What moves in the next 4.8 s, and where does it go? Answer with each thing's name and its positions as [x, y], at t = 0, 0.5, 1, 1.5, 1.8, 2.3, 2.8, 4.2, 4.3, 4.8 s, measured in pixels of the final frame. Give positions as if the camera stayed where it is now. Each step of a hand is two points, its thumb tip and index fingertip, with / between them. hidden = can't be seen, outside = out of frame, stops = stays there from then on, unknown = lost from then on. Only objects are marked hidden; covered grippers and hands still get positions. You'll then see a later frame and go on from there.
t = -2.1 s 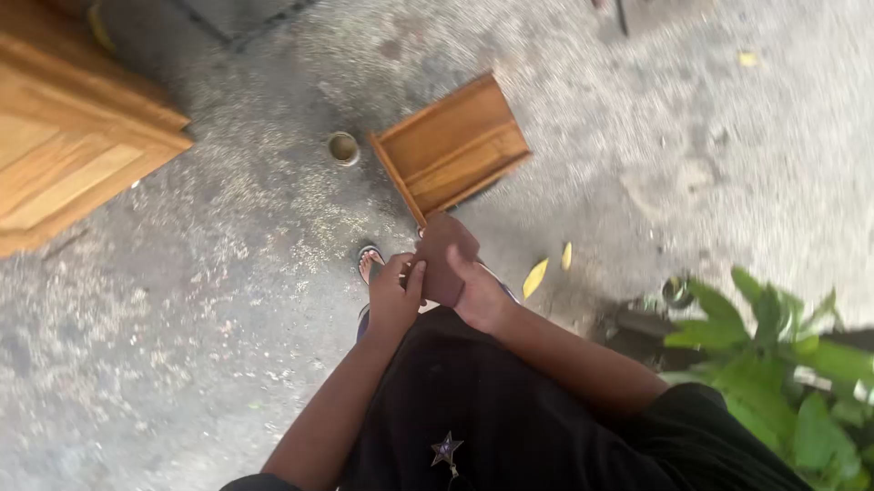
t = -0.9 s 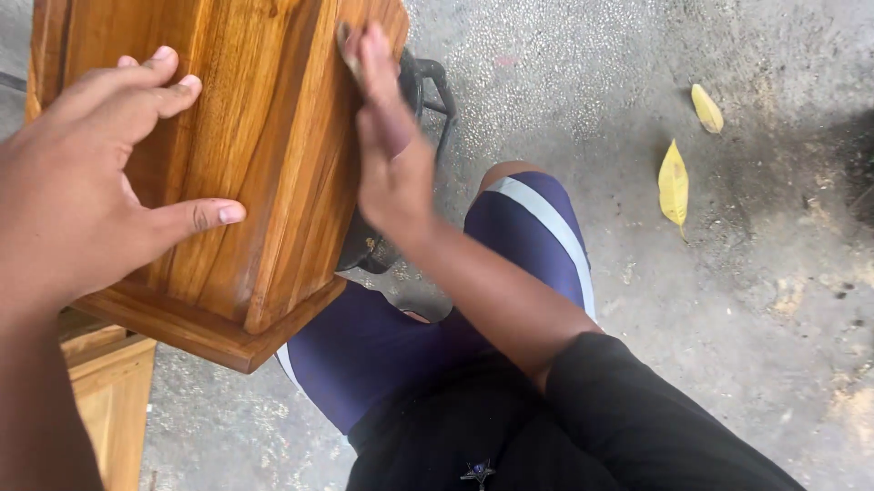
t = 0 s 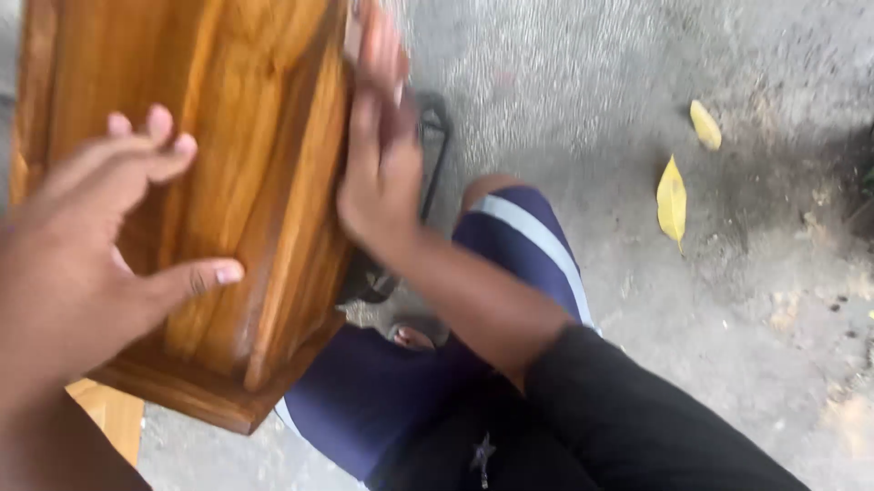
wooden drawer: [191, 170] [227, 179] [227, 158] [206, 219] [199, 210] [222, 180] [204, 180] [230, 186] [224, 194] [243, 201]
folded reddish-brown sandpaper: [376, 55] [333, 288] [347, 187] [513, 221] [479, 263] [396, 166] [350, 274] [382, 194] [354, 291] [345, 157]
left hand: [226, 281]/[183, 153] [222, 273]/[182, 144] [241, 268]/[184, 144] [227, 403]/[244, 357] [180, 408]/[239, 363] outside/[21, 380] outside/[13, 389] [34, 462]/[82, 392] [111, 439]/[36, 416] [14, 472]/[112, 410]
right hand: [365, 108]/[354, 66] [323, 325]/[304, 291] [357, 219]/[357, 157] [513, 234]/[497, 210] [465, 267]/[453, 236] [370, 229]/[337, 203] [355, 284]/[319, 283] [393, 223]/[364, 185] [361, 311]/[333, 314] [344, 237]/[301, 196]

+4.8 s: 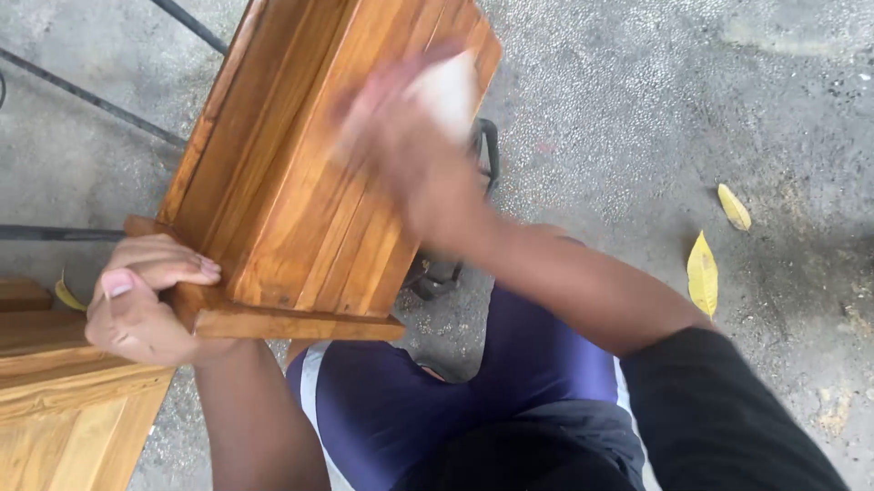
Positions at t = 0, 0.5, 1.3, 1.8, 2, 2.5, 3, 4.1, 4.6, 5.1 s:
wooden drawer: [321, 157] [319, 158] [318, 166] [319, 159] [323, 163] [309, 155] [323, 163] [343, 169] stops
folded reddish-brown sandpaper: [412, 106] [340, 224] [408, 261] [482, 71] [384, 236] [499, 25] [560, 295] [508, 314] [242, 344] [269, 319]
left hand: [128, 288]/[196, 278] [116, 277]/[202, 271] [128, 299]/[178, 278] [135, 293]/[214, 285] [158, 309]/[220, 292] [223, 311]/[185, 300] [220, 332]/[275, 313] [395, 433]/[380, 400] [243, 370]/[142, 337] [226, 261]/[226, 264]
right hand: [399, 174]/[375, 131] [337, 304]/[291, 276] [407, 296]/[374, 271] [466, 125]/[461, 101] [376, 266]/[347, 247] [510, 37]/[503, 11] [531, 362]/[528, 302] [524, 343]/[523, 337] [417, 302]/[407, 240] [491, 126]/[503, 61]

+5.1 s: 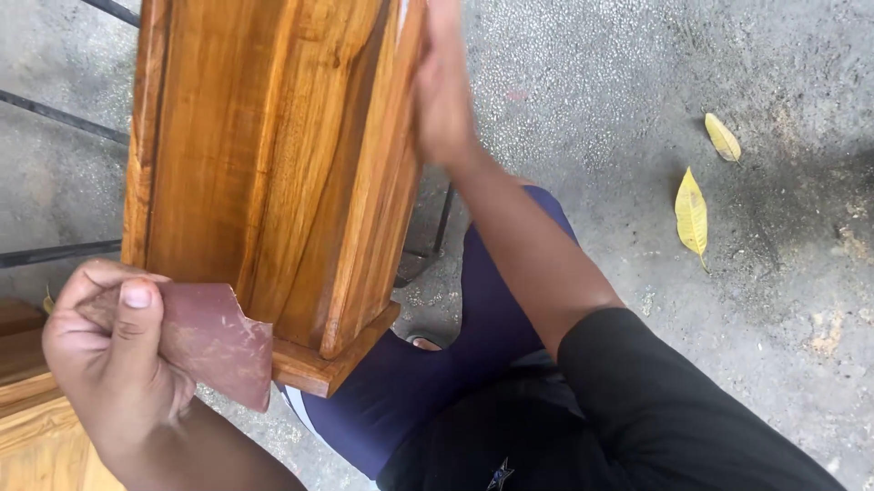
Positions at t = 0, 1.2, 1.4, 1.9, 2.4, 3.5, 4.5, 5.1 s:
wooden drawer: [266, 164] [293, 172] [288, 152] [288, 152] [288, 152] [288, 152] [280, 182] [277, 182]
folded reddish-brown sandpaper: [205, 338] [155, 326] [42, 397] hidden hidden [65, 57] [58, 151] [43, 48]
left hand: [138, 287]/[143, 288] [62, 293]/[111, 304] outside/[54, 365] unknown
right hand: [424, 86]/[427, 3] [458, 152]/[449, 120] [141, 419]/[237, 258] unknown

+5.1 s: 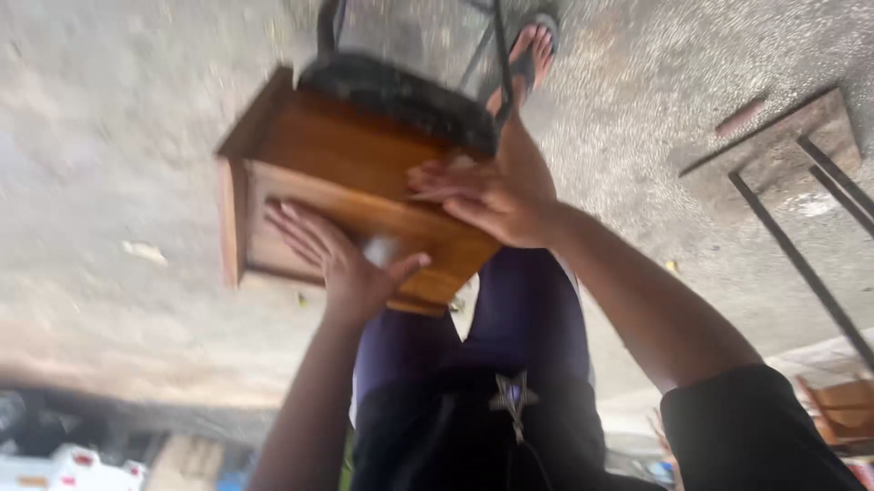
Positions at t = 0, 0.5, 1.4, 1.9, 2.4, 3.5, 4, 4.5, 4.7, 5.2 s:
wooden drawer: [352, 198] [366, 213] [366, 213] [351, 212] [350, 216] [365, 211] [358, 206] [356, 208] [357, 206] [351, 211]
folded reddish-brown sandpaper: [444, 177] [471, 206] [435, 154] [389, 138] [390, 146] [515, 177] [509, 198] [493, 194] [469, 185] [446, 207]
right hand: [446, 207]/[413, 192] [467, 220]/[437, 203] [412, 164]/[422, 163] [391, 152]/[394, 150] [388, 150]/[406, 160] [506, 173]/[510, 142] [510, 209]/[490, 183] [500, 202]/[476, 188] [472, 193]/[449, 181] [462, 224]/[438, 213]

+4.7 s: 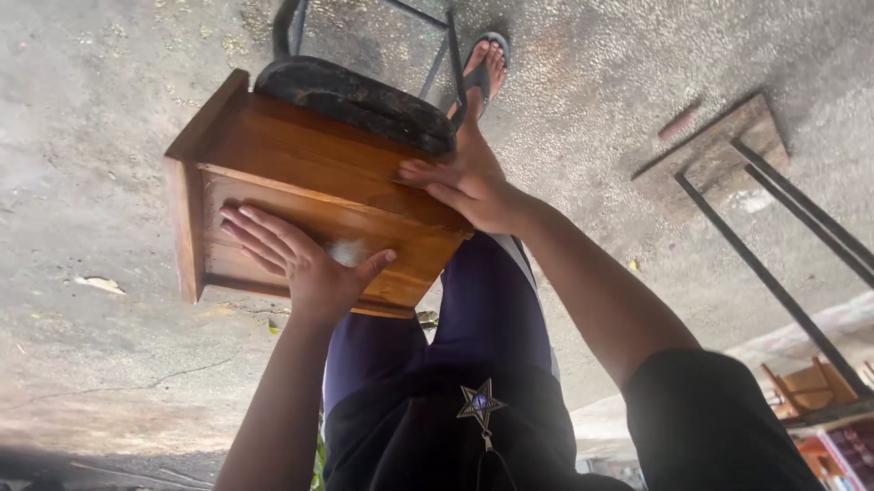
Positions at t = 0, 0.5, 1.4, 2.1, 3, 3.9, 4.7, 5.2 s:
wooden drawer: [317, 200] [311, 205] [315, 201] [317, 194] [314, 208] [298, 217] [298, 244] [310, 253]
folded reddish-brown sandpaper: [426, 175] [404, 195] [394, 199] [382, 176] [256, 147] [390, 195] [292, 192] [331, 217]
left hand: [394, 248]/[252, 210] [393, 252]/[255, 213] [394, 249]/[258, 209] [400, 256]/[260, 206] [398, 261]/[263, 206] [263, 211]/[150, 196] [274, 257]/[227, 205] [293, 274]/[251, 226]
right hand: [430, 183]/[406, 170] [421, 211]/[396, 200] [412, 231]/[380, 212] [385, 206]/[350, 194] [272, 178]/[232, 171] [397, 223]/[374, 189] [305, 232]/[265, 212] [322, 224]/[307, 187]

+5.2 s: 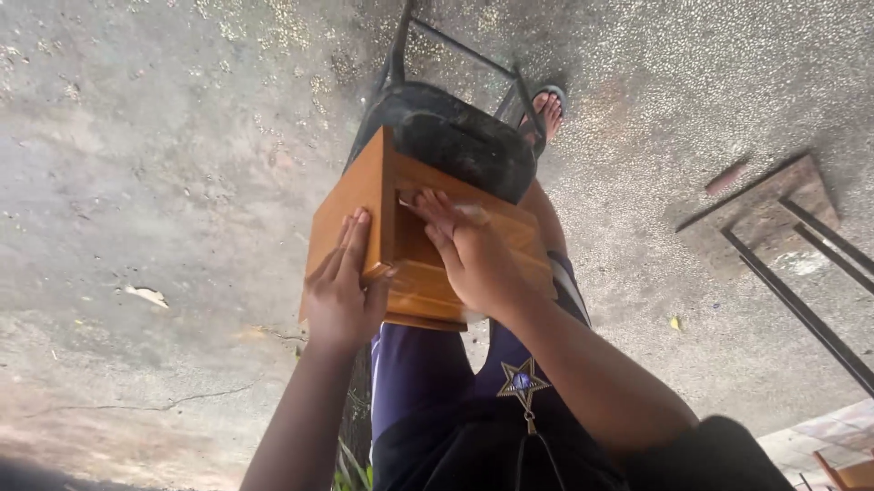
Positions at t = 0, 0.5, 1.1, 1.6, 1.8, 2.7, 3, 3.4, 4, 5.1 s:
wooden drawer: [417, 239] [427, 241] [446, 238] [433, 231] [434, 228] [436, 224] [432, 225] [435, 233] [438, 226] [433, 224]
folded reddish-brown sandpaper: [437, 209] [434, 186] [437, 211] [480, 205] [444, 176] [475, 234] [518, 255] [521, 263] [478, 208] [540, 214]
left hand: [399, 258]/[369, 207] [409, 260]/[380, 210] [405, 257]/[379, 208] [415, 251]/[386, 201] [419, 253]/[391, 202] [415, 250]/[388, 203] [427, 247]/[395, 200] [428, 250]/[395, 201] [433, 257]/[402, 207] [395, 282]/[382, 229]
right hand: [430, 214]/[418, 179] [416, 200]/[417, 172] [419, 218]/[408, 184] [456, 212]/[453, 188] [426, 181]/[422, 147] [443, 260]/[430, 221] [499, 267]/[497, 242] [501, 261]/[495, 232] [469, 221]/[457, 191] [547, 206]/[543, 209]

